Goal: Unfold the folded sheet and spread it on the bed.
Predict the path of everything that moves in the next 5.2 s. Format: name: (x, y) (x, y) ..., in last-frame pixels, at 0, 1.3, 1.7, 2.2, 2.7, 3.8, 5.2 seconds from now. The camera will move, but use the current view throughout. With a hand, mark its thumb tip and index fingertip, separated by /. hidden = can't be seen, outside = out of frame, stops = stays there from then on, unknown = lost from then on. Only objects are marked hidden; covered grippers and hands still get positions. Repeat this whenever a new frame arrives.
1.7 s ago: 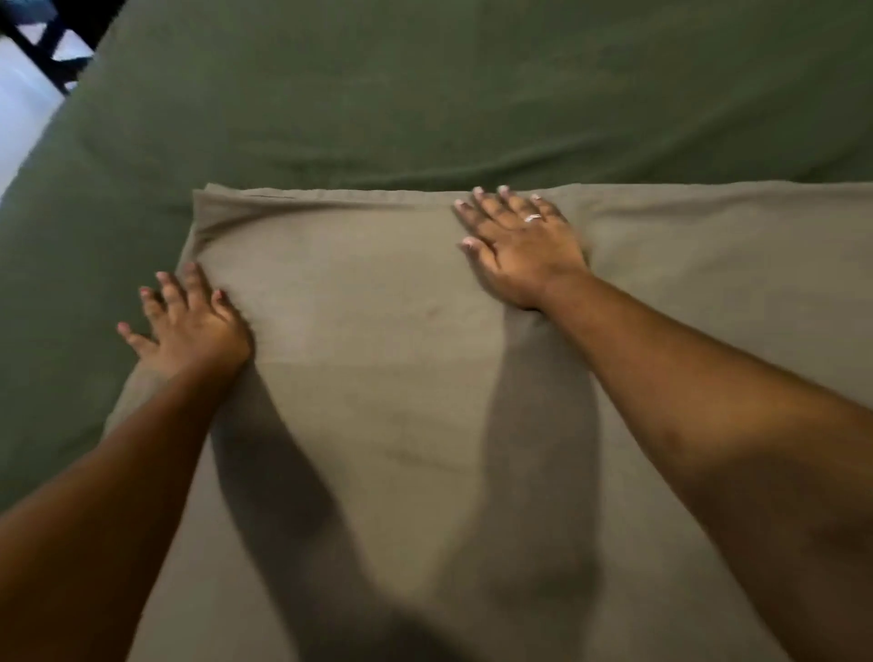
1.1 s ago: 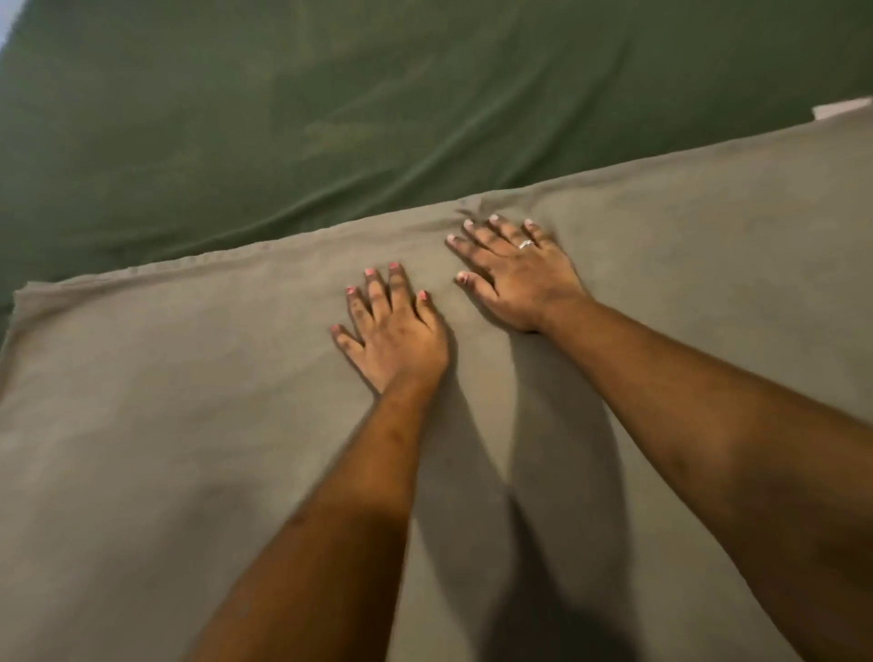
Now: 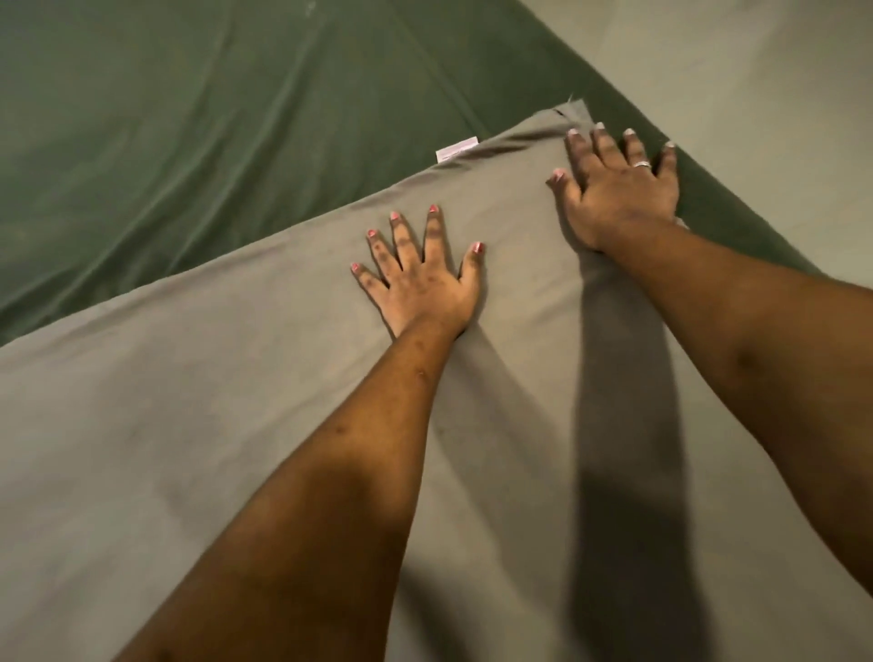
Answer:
left hand: (475, 245)/(430, 209) outside outside outside/(74, 613) (359, 555)/(310, 488) outside/(490, 638) outside
right hand: (561, 171)/(579, 132) outside outside (212, 560)/(229, 486) (598, 465)/(649, 417) outside outside

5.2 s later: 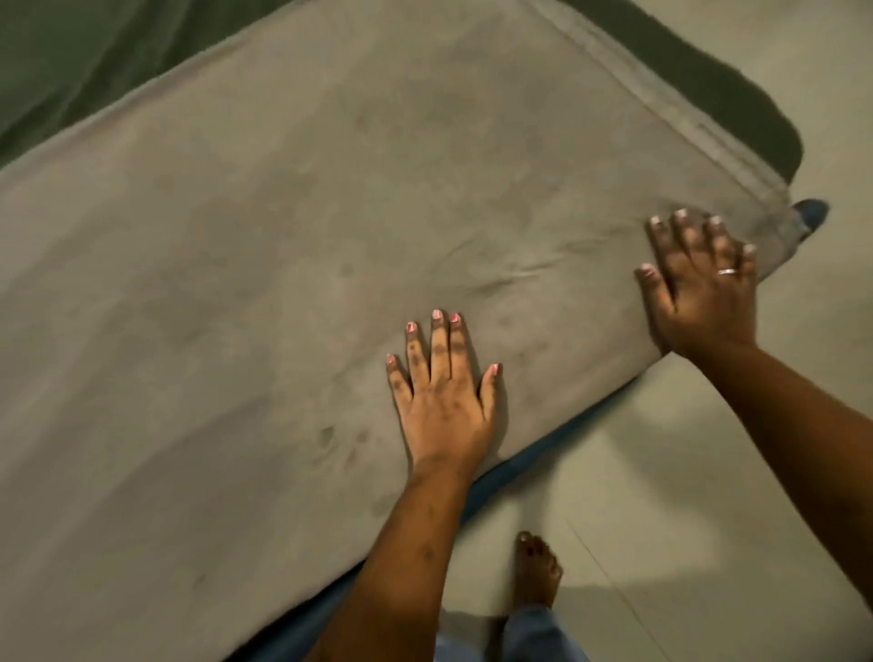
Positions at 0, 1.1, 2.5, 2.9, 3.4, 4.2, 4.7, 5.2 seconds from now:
beige folded sheet: (232, 341) (232, 341) (206, 344) (191, 343) (185, 364) (214, 352) (230, 357) (235, 345)
left hand: (489, 363)/(448, 319) (284, 442)/(257, 409) outside outside outside outside outside outside
right hand: (645, 270)/(657, 224) (329, 458)/(320, 420) outside outside/(80, 650) outside outside/(212, 652) outside outside

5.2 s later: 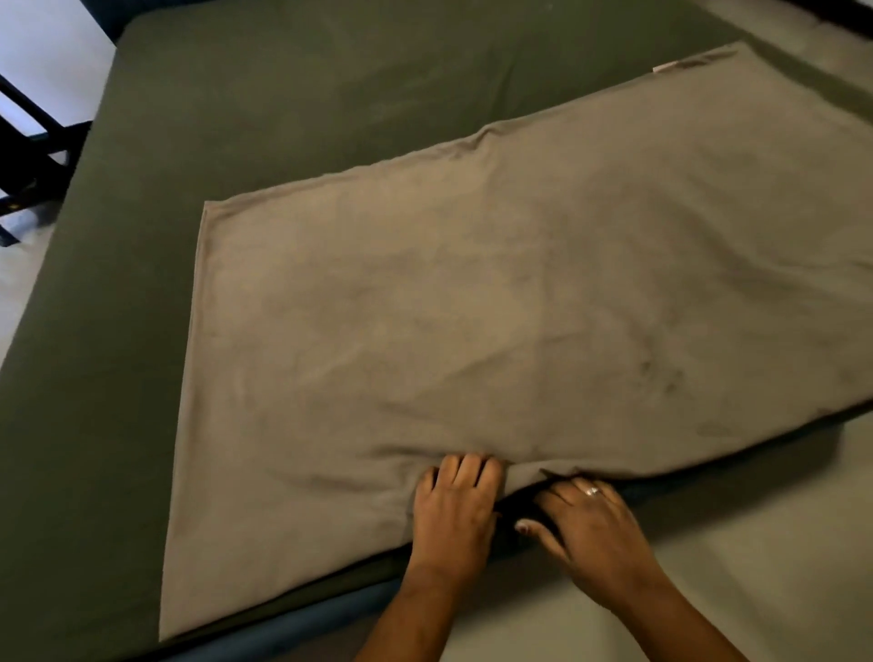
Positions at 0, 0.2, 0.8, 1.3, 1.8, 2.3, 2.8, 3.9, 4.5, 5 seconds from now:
beige folded sheet: (532, 287) (529, 281) (523, 285) (528, 288) (534, 287) (506, 277) stops
left hand: (493, 533)/(497, 483) (487, 556)/(490, 497) (362, 555)/(370, 506) (149, 626)/(170, 613) (199, 593)/(208, 574) (392, 478)/(363, 467) (627, 335)/(597, 307) (793, 258)/(764, 223) (833, 249)/(807, 232) (682, 164)/(666, 150)
right hand: (518, 521)/(531, 515) (489, 515)/(520, 514) (363, 563)/(386, 530) (229, 648)/(230, 647) (390, 477)/(419, 434) (734, 411)/(768, 397) (772, 323)/(781, 292) outside outside (801, 134)/(805, 116)

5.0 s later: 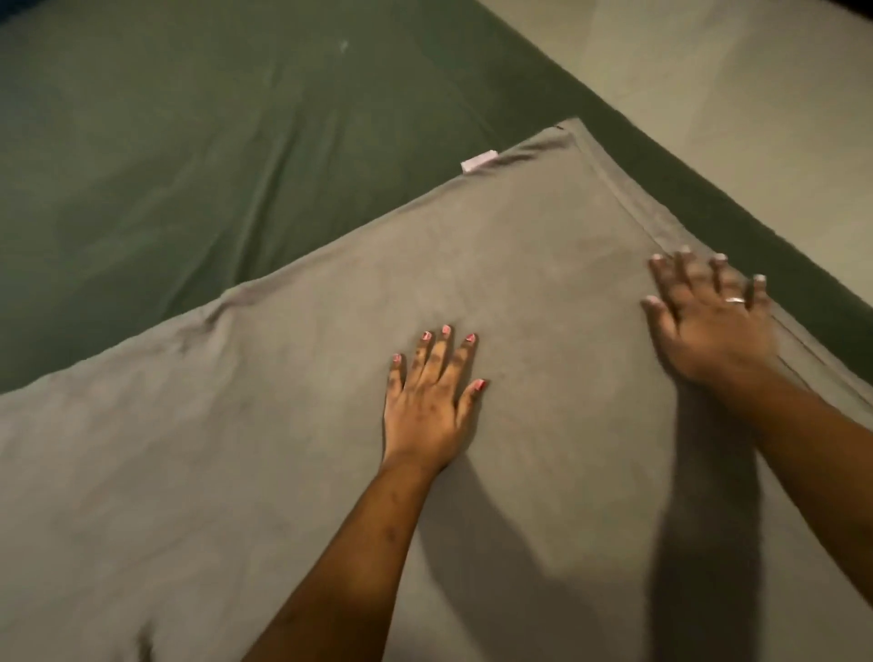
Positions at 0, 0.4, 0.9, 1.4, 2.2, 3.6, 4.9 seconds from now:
left hand: (477, 379)/(466, 332) (245, 372)/(213, 349) (226, 322)/(210, 297) (218, 314)/(200, 294) (466, 216)/(446, 187) outside unknown
right hand: (650, 299)/(659, 258) (299, 363)/(301, 318) (227, 330)/(223, 297) (299, 270)/(309, 231) (515, 172)/(521, 140) outside unknown

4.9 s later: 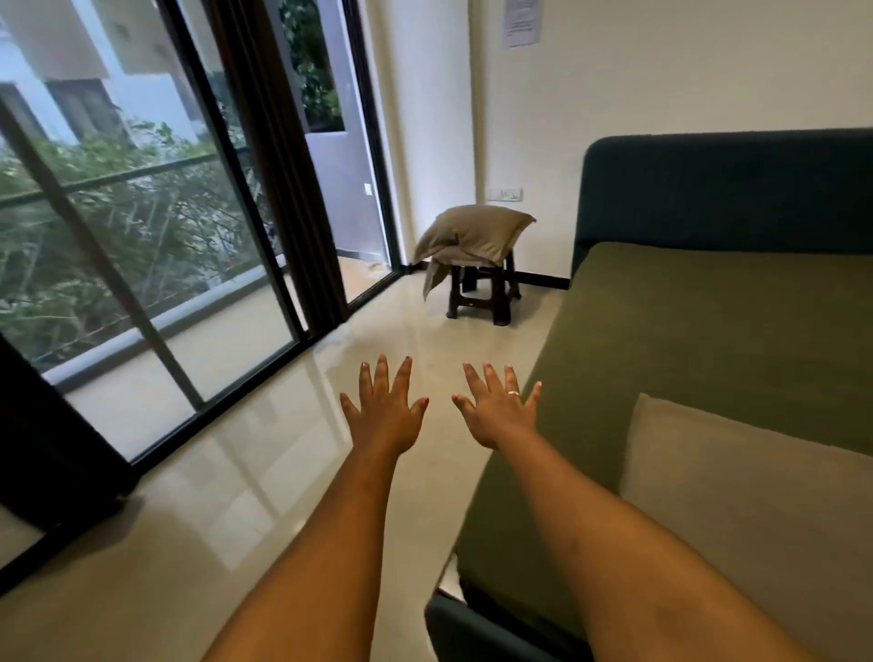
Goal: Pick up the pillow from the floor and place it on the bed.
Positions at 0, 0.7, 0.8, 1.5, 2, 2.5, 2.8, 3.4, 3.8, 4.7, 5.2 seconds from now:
beige pillow bundle: (476, 229) (476, 229) (476, 229) (476, 229) (476, 229) (476, 229) (476, 229) (476, 229) (474, 230) (479, 200) (526, 196)
left hand: (425, 393)/(405, 353) (330, 293)/(320, 269) (332, 272)/(322, 249) (355, 219)/(350, 208) (404, 204)/(400, 201) (435, 196)/(429, 202) (448, 204)/(442, 211) (446, 217)/(440, 225) (446, 222)/(443, 239) (453, 181)/(453, 196) (516, 161)/(508, 171)
right hand: (456, 392)/(468, 360) (336, 303)/(348, 283) (339, 281)/(350, 262) (369, 233)/(378, 221) (412, 213)/(421, 205) (447, 194)/(454, 188) (458, 194)/(463, 189) (468, 202)/(471, 199) (471, 212)/(480, 208) (500, 176)/(499, 179) (556, 173)/(554, 181)

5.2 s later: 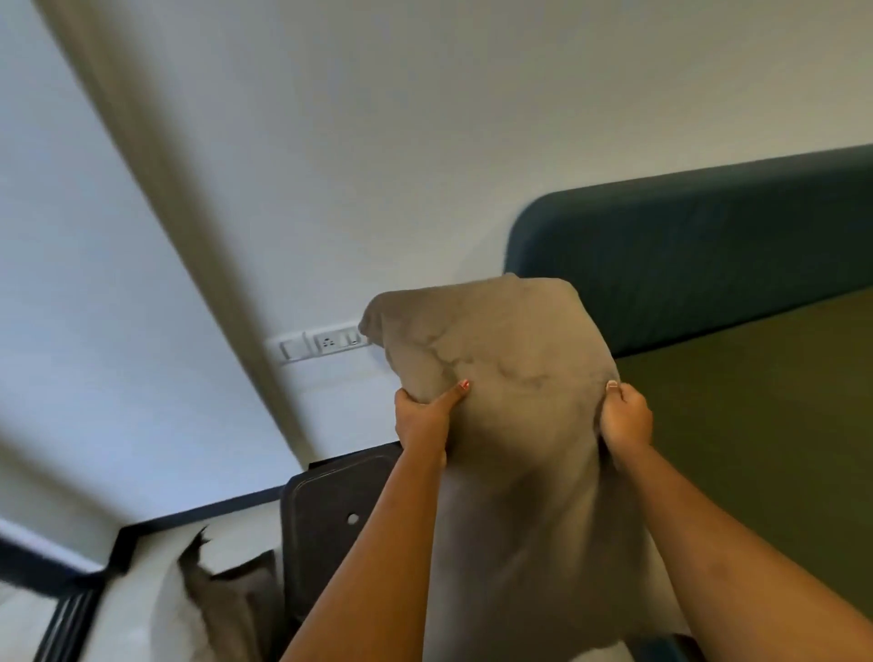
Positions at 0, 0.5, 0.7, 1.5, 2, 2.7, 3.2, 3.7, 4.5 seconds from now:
beige pillow bundle: (518, 457) (688, 458) (738, 420) (748, 363) (697, 387) (693, 395) (693, 395) (693, 395) hidden
left hand: (462, 374)/(415, 385) (708, 339)/(688, 338) (773, 291)/(761, 297) (743, 263)/(730, 265) (698, 335)/(689, 320) (683, 366)/(683, 352) (626, 355)/(608, 329) (383, 550)/(328, 535) outside
right hand: (615, 381)/(602, 395) (813, 434)/(793, 462) (872, 415)/(821, 442) (833, 369)/(823, 392) (754, 400)/(767, 415) (711, 376)/(712, 364) (655, 347)/(649, 335) (433, 479)/(410, 457) outside

